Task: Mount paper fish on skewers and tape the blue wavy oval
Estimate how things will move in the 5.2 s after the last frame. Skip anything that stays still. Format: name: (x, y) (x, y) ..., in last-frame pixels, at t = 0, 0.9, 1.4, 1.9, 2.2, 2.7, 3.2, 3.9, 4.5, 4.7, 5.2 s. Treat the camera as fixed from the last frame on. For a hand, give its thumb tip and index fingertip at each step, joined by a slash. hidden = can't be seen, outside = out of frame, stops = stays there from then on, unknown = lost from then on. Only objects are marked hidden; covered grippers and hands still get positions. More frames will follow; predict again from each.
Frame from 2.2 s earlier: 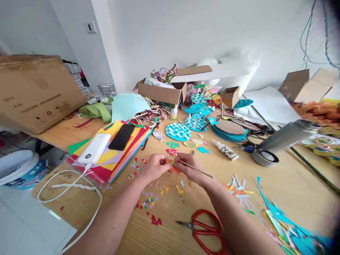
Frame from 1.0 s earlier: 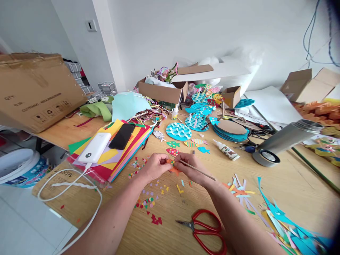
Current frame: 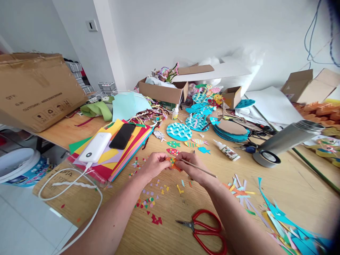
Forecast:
wooden skewer: (197, 168) (196, 166) (201, 162) (237, 152) (231, 139) (235, 133) (250, 137) (219, 139) (188, 146) (184, 148) (179, 149)
white glue bottle: (228, 151) (228, 151) (228, 151) (228, 151) (228, 151) (228, 151) (227, 133) (197, 144) (184, 158) (182, 159) (180, 158)
left hand: (173, 164)/(172, 166) (173, 162)/(171, 165) (170, 161)/(169, 163) (171, 163)/(170, 165) (169, 165)/(169, 170) (164, 162)/(164, 165) (161, 163)/(165, 162) (162, 165)/(166, 165) (164, 168)/(167, 169) stops
right hand: (176, 164)/(177, 166) (174, 163)/(177, 165) (178, 157)/(178, 160) (223, 136)/(215, 143) (224, 140)/(218, 143) (230, 145)/(234, 146) (226, 135)/(228, 135) (199, 144)/(200, 141) (183, 162)/(180, 158) (181, 164)/(177, 158) (177, 160)/(182, 161)

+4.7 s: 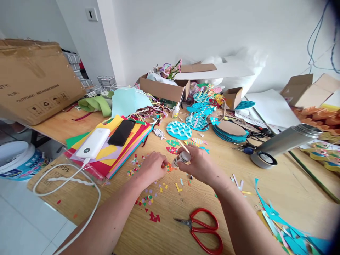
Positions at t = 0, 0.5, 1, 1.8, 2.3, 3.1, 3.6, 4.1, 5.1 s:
wooden skewer: (184, 147) (180, 148) (188, 144) (187, 145) (186, 145) (189, 142) (185, 145) (187, 145) (238, 144)
white glue bottle: (183, 158) (180, 156) (183, 153) (183, 154) (183, 154) (184, 152) (181, 152) (183, 152) (228, 149)
right hand: (181, 163)/(177, 157) (177, 158)/(182, 160) (180, 155)/(184, 157) (179, 157)/(184, 159) (179, 156)/(185, 159) (178, 153)/(185, 156) (177, 153)/(185, 156) (179, 154)/(185, 156) (228, 147)/(234, 156)

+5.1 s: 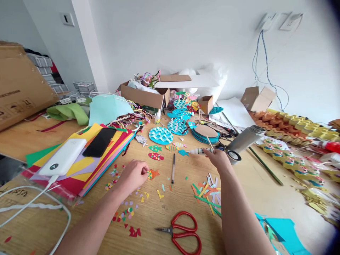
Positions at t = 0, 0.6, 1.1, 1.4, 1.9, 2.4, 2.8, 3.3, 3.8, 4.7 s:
wooden skewer: (211, 145) (216, 139) (193, 151) (168, 163) (197, 184) (166, 192) (165, 193) (181, 197) (195, 175) (172, 177)
white glue bottle: (202, 151) (197, 156) stops
left hand: (144, 173)/(148, 173) (144, 170)/(146, 168) (143, 162)/(146, 157) (143, 159)/(145, 154) (144, 168)/(147, 163) (145, 173)/(144, 172) (146, 174)/(145, 172) (146, 175)/(146, 174) (156, 170)/(157, 171) (153, 183)/(154, 184)
right hand: (203, 149)/(209, 156) (208, 145)/(211, 151) unknown

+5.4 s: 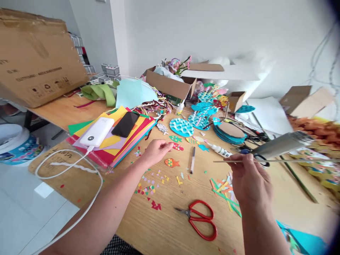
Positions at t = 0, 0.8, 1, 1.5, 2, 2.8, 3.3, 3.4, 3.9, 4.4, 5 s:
wooden skewer: (268, 161) (259, 150) (253, 154) (222, 165) (218, 166) (222, 164) (216, 166) (218, 166) (221, 165) stops
white glue bottle: (220, 151) (224, 149) (216, 156) (196, 164) stops
left hand: (176, 144)/(172, 152) (168, 156)/(171, 157) (167, 159)/(170, 159) (170, 160)/(171, 161) stops
right hand: (246, 153)/(237, 157) (226, 151)/(224, 151) (217, 157)/(215, 153) (196, 166)/(195, 159) (194, 166)/(193, 160) (196, 165)/(195, 159) (194, 165)/(193, 160) (194, 165)/(193, 159) (195, 165)/(194, 159) (196, 166)/(194, 160) (198, 164)/(196, 160)

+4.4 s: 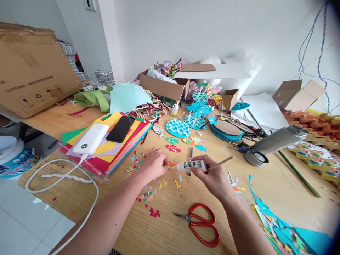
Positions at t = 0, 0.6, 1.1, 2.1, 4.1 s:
wooden skewer: (217, 165) (217, 164) (216, 163) (227, 160) (266, 192)
white glue bottle: (191, 166) (192, 165) (192, 165) (226, 161) (220, 161)
left hand: (165, 165)/(166, 166) (166, 165)/(166, 166) (165, 165)/(166, 166) (165, 164)/(166, 167) (153, 140)/(154, 133)
right hand: (193, 168)/(191, 163) (194, 167)/(193, 162) (194, 166)/(193, 161) (225, 160)/(228, 160) (231, 176)/(213, 157)

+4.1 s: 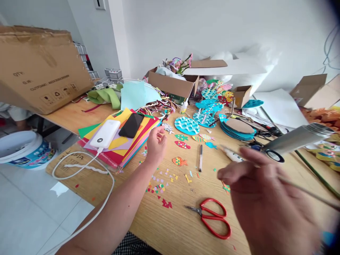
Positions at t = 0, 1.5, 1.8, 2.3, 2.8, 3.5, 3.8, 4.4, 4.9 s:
wooden skewer: (290, 183) (229, 172) (241, 184) (230, 188) (222, 176) (236, 188) (221, 182) (208, 173) (196, 207)
left hand: (164, 136)/(165, 128) (172, 148)/(176, 142) (172, 147)/(176, 141) (172, 153)/(177, 147) (173, 151)/(176, 146) (171, 156)/(176, 149) stops
right hand: (250, 168)/(230, 151) (190, 174)/(182, 177) (197, 177)/(190, 180) (188, 180)/(185, 184) (187, 178)/(184, 184) (207, 165)/(201, 161) (198, 163)/(192, 160) (180, 179)/(177, 194) (174, 191)/(163, 188)

